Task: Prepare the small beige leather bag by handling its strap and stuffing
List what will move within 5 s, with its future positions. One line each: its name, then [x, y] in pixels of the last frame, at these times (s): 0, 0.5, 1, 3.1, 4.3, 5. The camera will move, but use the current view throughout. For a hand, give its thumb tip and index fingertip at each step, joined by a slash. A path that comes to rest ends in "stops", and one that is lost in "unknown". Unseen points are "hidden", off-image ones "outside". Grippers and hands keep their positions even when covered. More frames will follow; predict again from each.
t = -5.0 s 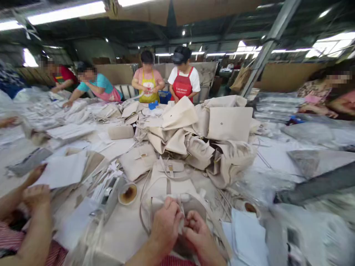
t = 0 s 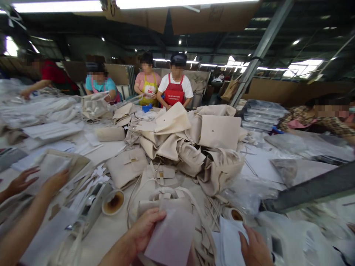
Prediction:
small beige leather bag: [169, 229] [167, 234] [165, 239] [164, 219] [168, 214] [159, 216]
white tissue paper sheet: [171, 236] [172, 240] [172, 243] [163, 223] [166, 219] [167, 219]

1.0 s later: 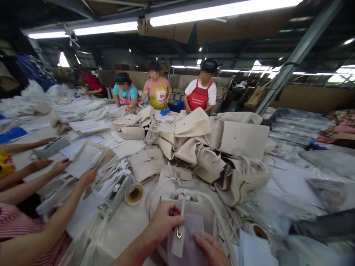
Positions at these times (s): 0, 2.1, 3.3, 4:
small beige leather bag: [186, 231] [184, 214] [188, 210] [181, 209]
white tissue paper sheet: [187, 242] [178, 222] [181, 220] [183, 220]
left hand: [183, 220]/[180, 216] [185, 202]/[184, 208] [182, 197]/[185, 197] [179, 205]/[184, 197]
right hand: [194, 233]/[189, 234] [189, 209]/[186, 216] unknown

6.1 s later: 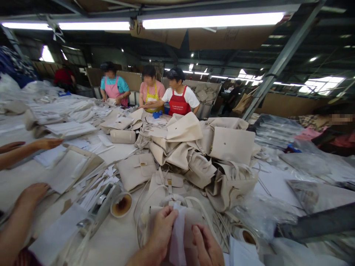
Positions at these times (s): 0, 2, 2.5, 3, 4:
small beige leather bag: [180, 235] [189, 235] [187, 236] [178, 236] [172, 239]
white tissue paper sheet: [177, 236] [172, 225] [174, 223] [167, 229] [163, 241]
left hand: [180, 212]/[177, 217] [172, 210]/[172, 207] [174, 210]/[172, 206] [173, 214]/[170, 220] [171, 215]/[168, 222]
right hand: [189, 224]/[188, 222] outside outside unknown

